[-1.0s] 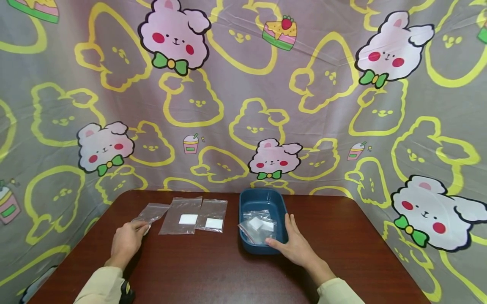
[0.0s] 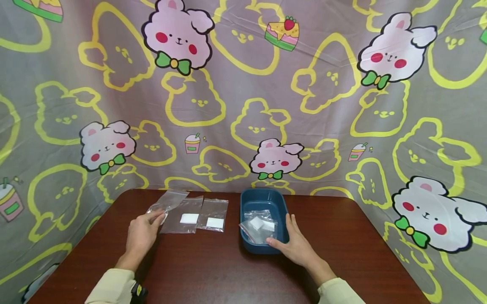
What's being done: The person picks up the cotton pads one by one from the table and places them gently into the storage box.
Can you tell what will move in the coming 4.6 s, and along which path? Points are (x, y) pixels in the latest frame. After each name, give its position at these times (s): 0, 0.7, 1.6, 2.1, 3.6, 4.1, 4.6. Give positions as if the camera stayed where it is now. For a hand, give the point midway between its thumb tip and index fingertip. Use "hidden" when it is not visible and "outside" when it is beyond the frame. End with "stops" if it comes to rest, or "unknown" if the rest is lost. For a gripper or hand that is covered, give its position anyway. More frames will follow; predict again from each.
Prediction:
clear zip bag with cotton pad: (167, 204) (190, 201) (236, 199) (259, 201) (260, 222) stops
left hand: (162, 213) (186, 212) (233, 209) (256, 209) (247, 211) (220, 210) (194, 213)

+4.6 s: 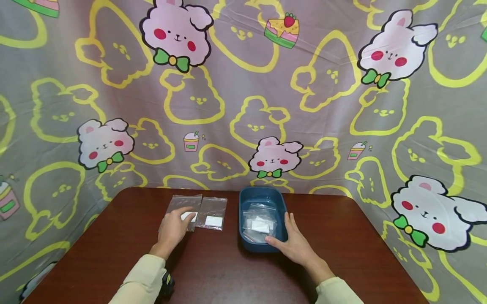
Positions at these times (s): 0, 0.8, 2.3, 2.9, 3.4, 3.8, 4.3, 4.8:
large clear zip bag with cotton pad: (184, 209) (184, 210) (183, 211) (181, 211) (176, 206) (180, 203) (181, 200) (180, 195)
left hand: (193, 211) (188, 217) (182, 222) (178, 219) (171, 211) (172, 206) (171, 201) (170, 195)

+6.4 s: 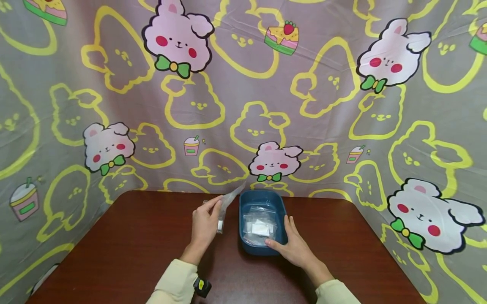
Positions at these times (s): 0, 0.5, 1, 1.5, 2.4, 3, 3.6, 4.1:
large clear zip bag with cotton pad: (230, 198) (253, 200) (261, 203) (268, 222) (262, 224) stops
small clear zip bag with cotton pad: (221, 221) (221, 221) (221, 221) (221, 221) (221, 221) (216, 212) stops
left hand: (221, 199) (244, 200) (255, 201) (260, 212) (229, 207) (220, 214) (218, 221) (217, 223)

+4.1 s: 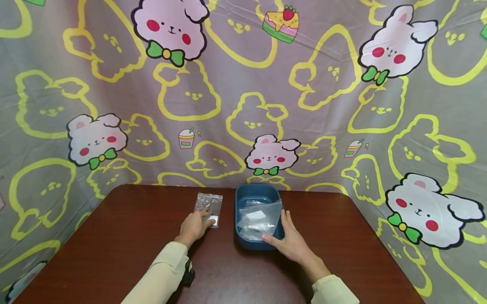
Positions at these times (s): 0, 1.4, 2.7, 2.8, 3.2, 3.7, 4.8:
small clear zip bag with cotton pad: (208, 209) (207, 208) (214, 200) (217, 200) (229, 200) (246, 201) (259, 218)
left hand: (212, 218) (207, 216) (210, 207) (212, 207) (224, 207) (241, 209) (256, 211)

